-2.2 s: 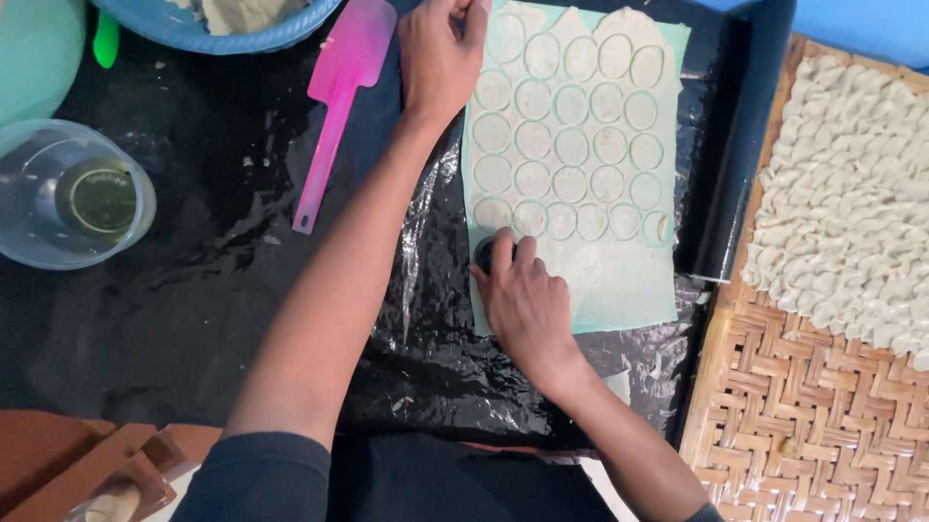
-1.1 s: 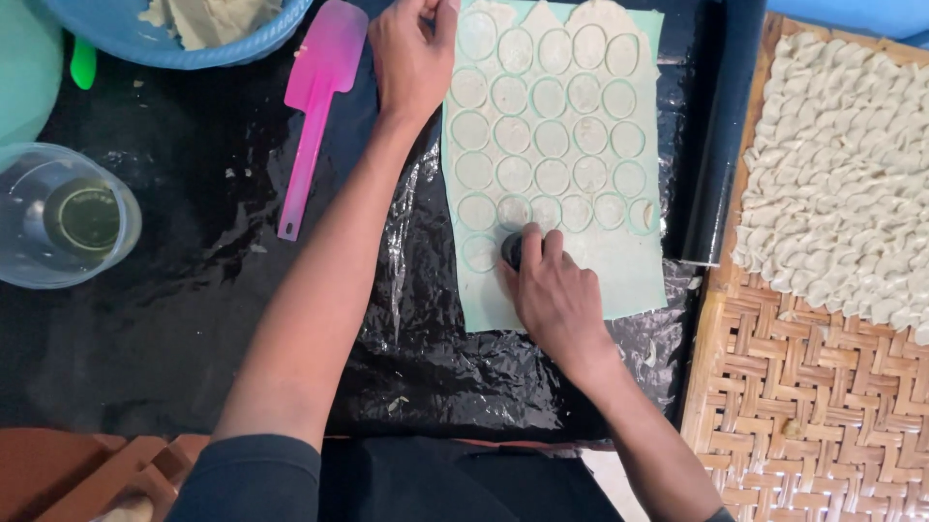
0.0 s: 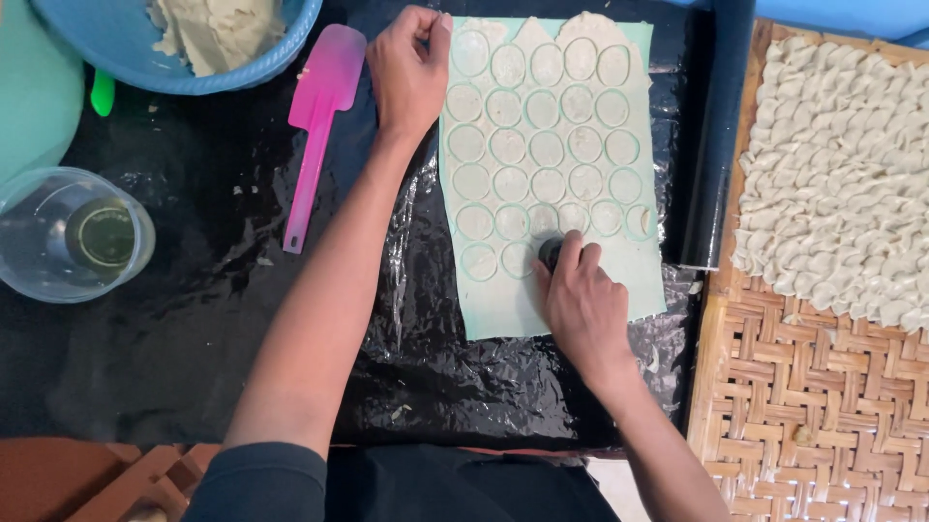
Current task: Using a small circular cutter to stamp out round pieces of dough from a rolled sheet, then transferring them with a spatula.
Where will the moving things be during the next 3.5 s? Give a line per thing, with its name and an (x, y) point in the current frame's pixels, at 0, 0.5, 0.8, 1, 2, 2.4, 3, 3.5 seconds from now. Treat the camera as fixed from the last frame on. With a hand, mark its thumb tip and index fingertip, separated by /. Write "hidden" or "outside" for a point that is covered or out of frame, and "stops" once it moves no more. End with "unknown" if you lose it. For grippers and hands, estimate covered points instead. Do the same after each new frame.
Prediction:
small black round cutter: (553, 254) (555, 251) (598, 248) (601, 259) (587, 255) (638, 263) (629, 256) (668, 323)
right hand: (537, 263)/(578, 242) (538, 260)/(580, 239) (577, 256)/(615, 240) (582, 268)/(622, 247) (571, 259)/(609, 250) (617, 269)/(659, 250) (610, 265)/(649, 258) (661, 319)/(683, 318)

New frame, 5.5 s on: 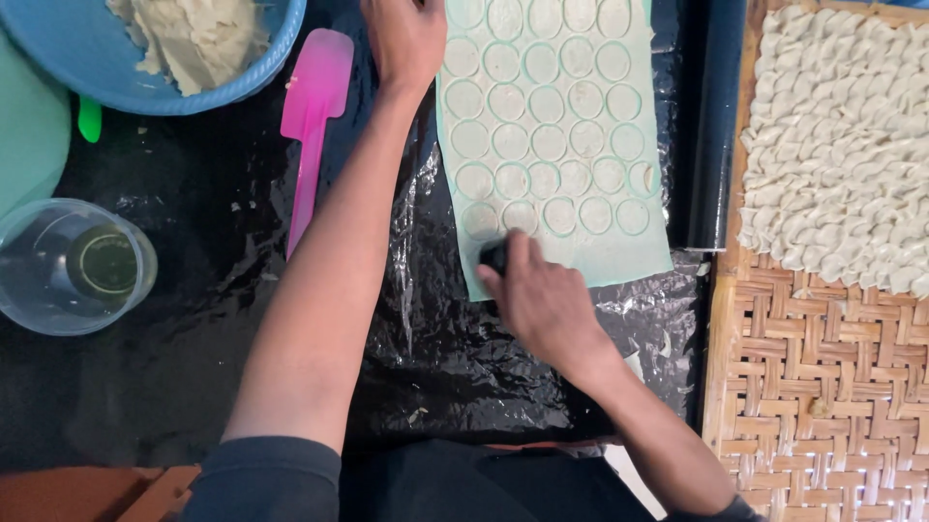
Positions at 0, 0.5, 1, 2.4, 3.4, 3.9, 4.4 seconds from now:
small black round cutter: (495, 258) (524, 262) (519, 258) (556, 255) (594, 258) (658, 257) (632, 258)
right hand: (483, 269)/(517, 253) (507, 276)/(541, 245) (504, 273)/(541, 242) (544, 268)/(583, 244) (584, 274)/(623, 249) (649, 265)/(693, 247) (622, 271)/(664, 253)

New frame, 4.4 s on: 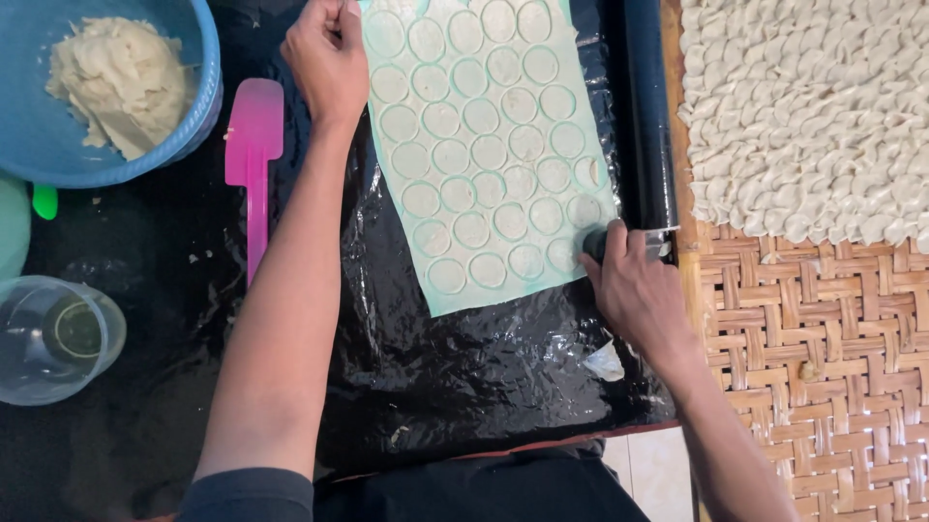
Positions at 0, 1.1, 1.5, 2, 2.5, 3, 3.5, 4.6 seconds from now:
small black round cutter: (598, 244) (597, 36) (614, 73) stops
pink spatula: (255, 164) (255, 164) (255, 164) (323, 207) (466, 326) (640, 302) (754, 317) outside
green sheet with rolled dough: (488, 141) (503, 147) (518, 152) (524, 165) (533, 174) (528, 190) (520, 181) (780, 239)
round dough piece: (399, 122) (411, 132) (428, 136) (434, 149) (446, 157) (451, 170) (444, 176) (765, 174)
round dough piece: (389, 84) (396, 88) (412, 97) (421, 109) (436, 114) (435, 130) (431, 132) (788, 140)
round dough piece: (430, 83) (438, 81) (452, 89) (460, 102) (474, 108) (476, 123) (476, 123) (809, 158)
round dough piece: (425, 39) (431, 36) (446, 46) (455, 59) (473, 62) (468, 79) (469, 77) (839, 128)
left hand: outside/(348, 21) (314, 5)/(362, 16) (405, 17)/(411, 64) (422, 32)/(409, 68) (388, 116)/(421, 103) (425, 194)/(450, 174) (418, 197)/(439, 180) (769, 161)/(781, 154)
right hand: (581, 257)/(619, 232) (592, 61)/outside (366, 287)/(324, 245) (387, 280)/(382, 256) (494, 386)/(507, 367) (635, 350)/(586, 356) (688, 360)/(635, 351) (916, 311)/(912, 299)

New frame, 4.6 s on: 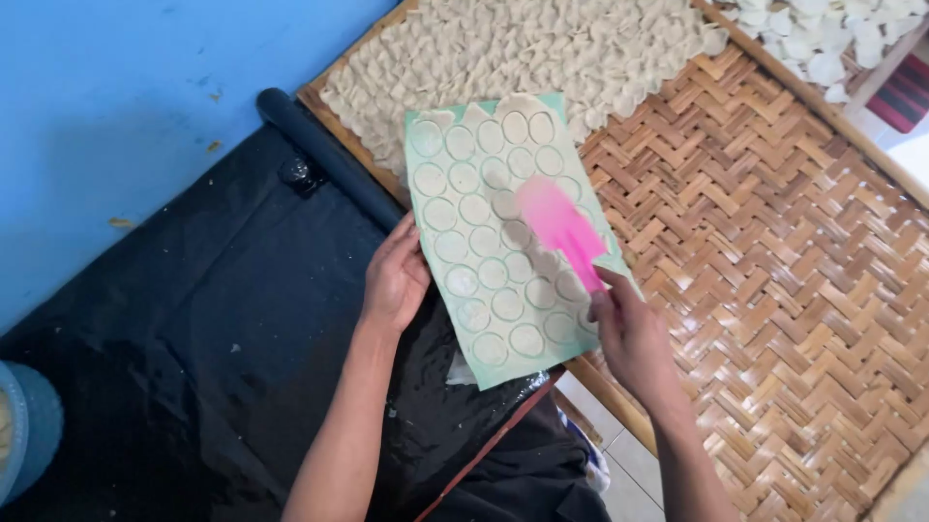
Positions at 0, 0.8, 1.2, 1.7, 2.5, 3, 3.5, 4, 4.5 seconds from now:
pink spatula: (575, 246) (515, 230) (511, 232) (512, 235) (574, 210) (733, 124) (764, 102) (755, 98) (513, 212)
green sheet with rolled dough: (509, 239) (530, 225) (530, 228) (531, 230) (520, 237) stops
round dough piece: (440, 215) (449, 207) (448, 210) (449, 211) (537, 158) (725, 63) (744, 46) (724, 42) (724, 42)
round dough piece: (460, 142) (473, 140) (474, 143) (476, 144) stops
left hand: (413, 229)/(429, 202) (401, 219)/(441, 200) (400, 221)/(442, 202) (401, 225)/(443, 204) (415, 242)/(444, 209) (407, 238)/(452, 212) (410, 241)/(451, 214) (405, 235)/(447, 209) (412, 233)/(454, 211)
right hand: (602, 293)/(601, 272) (552, 284)/(552, 258) (551, 285)/(551, 260) (553, 286)/(551, 263) (598, 264)/(588, 253) (726, 168)/(734, 163) (754, 140)/(761, 141) (749, 165)/(768, 136) (541, 278)/(544, 245)

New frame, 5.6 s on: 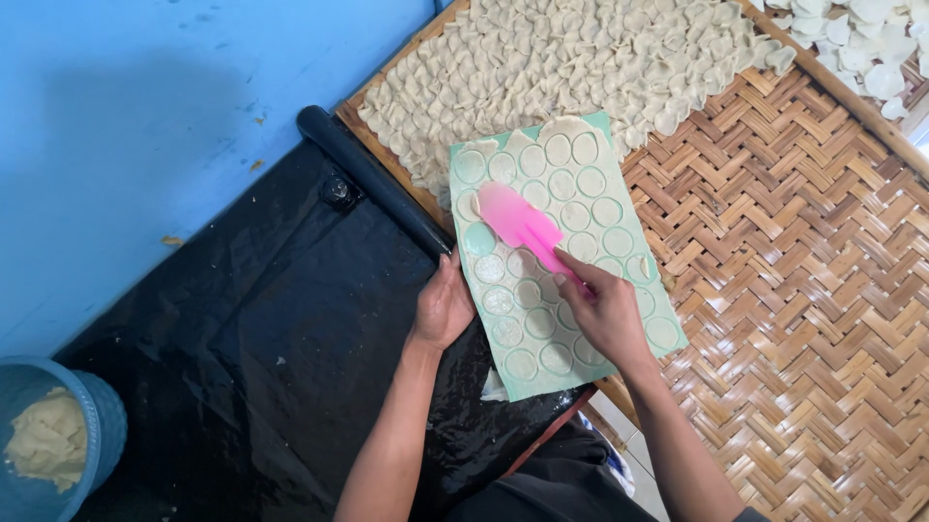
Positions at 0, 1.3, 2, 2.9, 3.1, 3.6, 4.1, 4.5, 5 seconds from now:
pink spatula: (534, 236) (795, 107) (785, 111) (569, 233) (566, 230) (565, 232) (716, 139) (759, 113) (769, 125)
round dough piece: (469, 206) (785, 54) hidden (754, 42) stops
round dough piece: hidden (515, 198) (506, 194) (504, 199) (502, 199) (507, 198) (711, 86) (759, 60) (726, 68)
right hand: (560, 278)/(558, 249) (791, 150)/(801, 136) (784, 176)/(806, 137) (592, 279)/(590, 247) (592, 275)/(589, 246) (593, 280)/(587, 255) (719, 190)/(725, 171) (757, 160)/(765, 143) (768, 168)/(786, 143)

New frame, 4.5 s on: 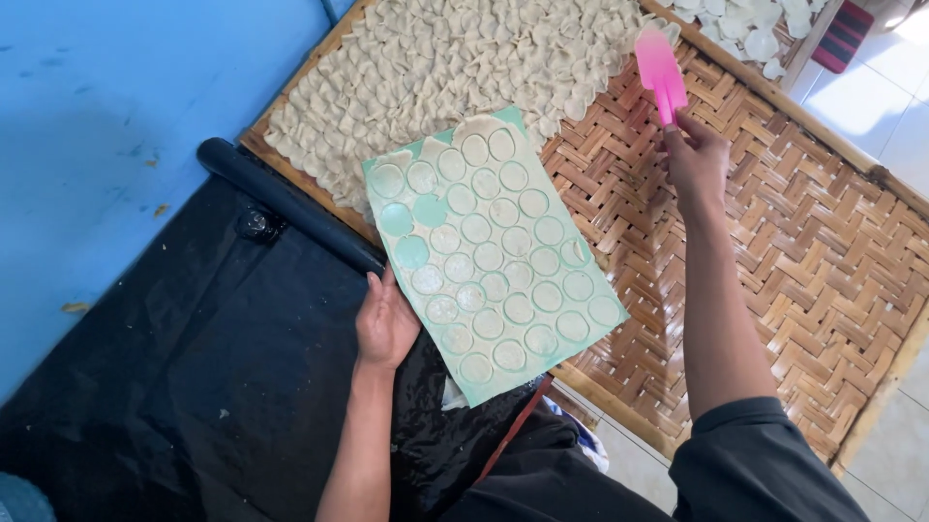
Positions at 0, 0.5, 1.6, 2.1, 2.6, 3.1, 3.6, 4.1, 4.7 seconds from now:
pink spatula: (663, 84) (674, 95) (489, 198) (485, 200) (597, 124) (646, 95) (664, 106) (478, 201) (461, 193)
round dough piece: (646, 39) (616, 51) stops
round dough piece: (422, 177) (414, 179) (407, 179) (409, 180) (559, 88) (622, 52) (606, 69) stops
right hand: (669, 129)/(673, 111) (680, 136)/(692, 110) (518, 240)/(513, 211) (520, 243)/(514, 218) (610, 177)/(611, 156) (654, 141)/(660, 120) (671, 151)/(682, 125) (514, 247)/(507, 214) (495, 237)/(485, 204)

